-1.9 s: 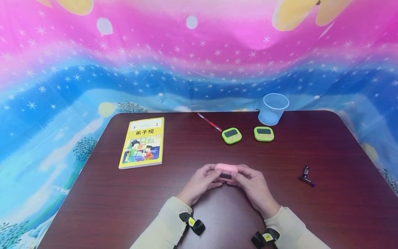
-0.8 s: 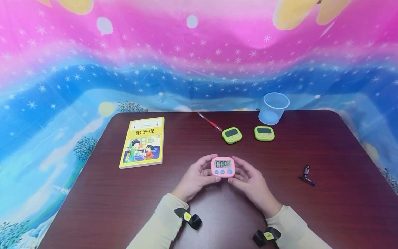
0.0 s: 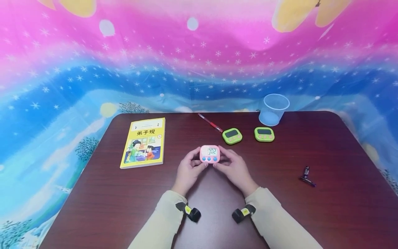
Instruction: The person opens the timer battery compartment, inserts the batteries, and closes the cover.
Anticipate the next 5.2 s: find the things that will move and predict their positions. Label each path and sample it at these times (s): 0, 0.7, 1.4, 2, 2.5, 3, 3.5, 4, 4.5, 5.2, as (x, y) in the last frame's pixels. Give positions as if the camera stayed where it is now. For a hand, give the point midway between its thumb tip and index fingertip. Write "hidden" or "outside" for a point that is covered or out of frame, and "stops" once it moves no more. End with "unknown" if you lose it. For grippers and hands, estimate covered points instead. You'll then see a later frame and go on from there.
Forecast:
pink digital timer: (210, 154) (200, 142) (196, 137) stops
green digital timer: (232, 136) (232, 136) (232, 136) (232, 136) (232, 136) (232, 136) (233, 136) (232, 136) (231, 139) (232, 150)
left hand: (206, 155) (196, 144) (193, 140) (190, 137) (204, 136) (225, 137) (236, 138) (234, 138) (229, 140) (229, 151)
right hand: (218, 155) (208, 145) (205, 141) (206, 142) (216, 141) (240, 131) (251, 130) (244, 133) (242, 139) (241, 152)

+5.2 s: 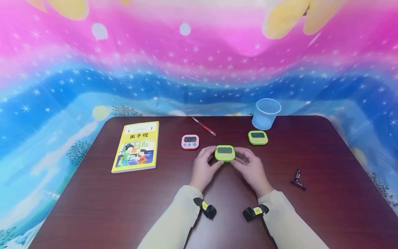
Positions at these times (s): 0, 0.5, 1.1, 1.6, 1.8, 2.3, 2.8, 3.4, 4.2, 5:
green digital timer: (225, 153) (223, 166) (226, 169) (229, 172) (229, 172) (229, 172) (225, 175) (223, 172) (226, 170) (230, 180)
green battery cover: hidden hidden hidden hidden hidden hidden hidden (226, 182) (230, 177) (238, 181)
left hand: (222, 154) (221, 168) (223, 173) (229, 178) (230, 179) (227, 173) (228, 176) (222, 171) (226, 173) (232, 181)
right hand: (234, 155) (233, 169) (235, 171) (232, 174) (232, 175) (231, 177) (228, 180) (231, 176) (235, 172) (236, 171)

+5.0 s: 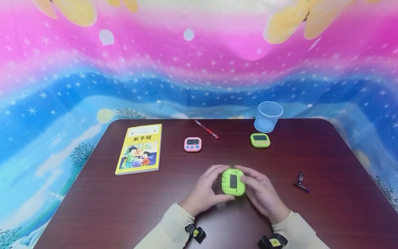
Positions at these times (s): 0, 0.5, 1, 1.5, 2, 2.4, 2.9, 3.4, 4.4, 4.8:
green digital timer: (233, 182) (229, 175) (238, 188) (234, 180) (228, 181) (228, 183) (225, 181) (226, 183) (220, 176) (220, 177)
green battery cover: (241, 183) (236, 172) (239, 179) (234, 172) (229, 173) (228, 174) (226, 171) (228, 173) (246, 173) (249, 178)
left hand: (235, 182) (231, 177) (238, 187) (233, 178) (230, 174) (230, 176) (227, 174) (230, 176) (222, 175) (222, 177)
right hand: (239, 173) (239, 174) (240, 178) (238, 171) (232, 173) (230, 175) (232, 174) (234, 175) (254, 175) (257, 179)

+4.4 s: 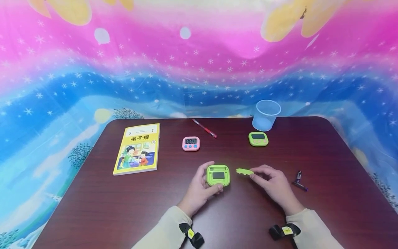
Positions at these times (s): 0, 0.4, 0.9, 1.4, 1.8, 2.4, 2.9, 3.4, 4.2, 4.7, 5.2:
green digital timer: (218, 175) (219, 176) (218, 176) (219, 176) (218, 176) (218, 176) (219, 177) (219, 177) (221, 179) (222, 181) (225, 185)
black battery: (300, 186) (300, 186) (300, 186) (300, 186) (300, 186) (300, 186) (301, 186) (274, 199) (230, 181) (222, 174) (224, 178)
left hand: (220, 175) (220, 176) (220, 176) (221, 176) (220, 177) (221, 177) (221, 177) (221, 177) (223, 180) (225, 181) (228, 184)
right hand: (252, 174) (256, 178) (256, 177) (271, 171) (301, 162) (335, 167) (311, 182) (280, 207) (233, 183) (232, 172) (233, 177)

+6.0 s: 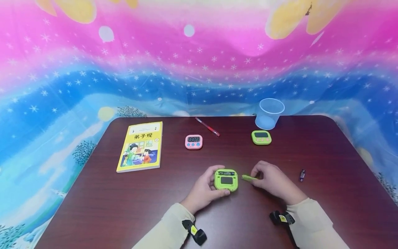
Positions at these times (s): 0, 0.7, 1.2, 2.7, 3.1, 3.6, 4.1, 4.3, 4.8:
green digital timer: (226, 180) (231, 186) (223, 183) (223, 138) (227, 139) stops
green battery cover: (249, 178) (234, 177) (225, 175) hidden hidden hidden hidden hidden hidden
left hand: (230, 180) (235, 185) (224, 173) (221, 139) (223, 139) (223, 140) (231, 140) (238, 140) (253, 146)
right hand: (252, 178) (231, 177) (227, 174) (230, 140) (233, 140) (237, 140) (265, 134) (270, 133) (268, 136)

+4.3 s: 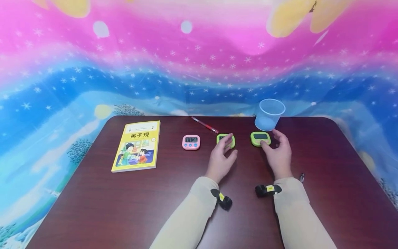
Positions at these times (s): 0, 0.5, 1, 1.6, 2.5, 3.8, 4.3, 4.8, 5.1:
green digital timer: (261, 138) (261, 139) (256, 141) (257, 145) (257, 160) (221, 179) (222, 180) (224, 181) (226, 181)
left hand: (237, 142) (252, 148) (254, 147) (254, 148) (255, 161) (218, 179) (221, 182) (224, 184) (225, 182)
right hand: (270, 135) (268, 138) (270, 138) (266, 141) (271, 157) (229, 180) (229, 181) stops

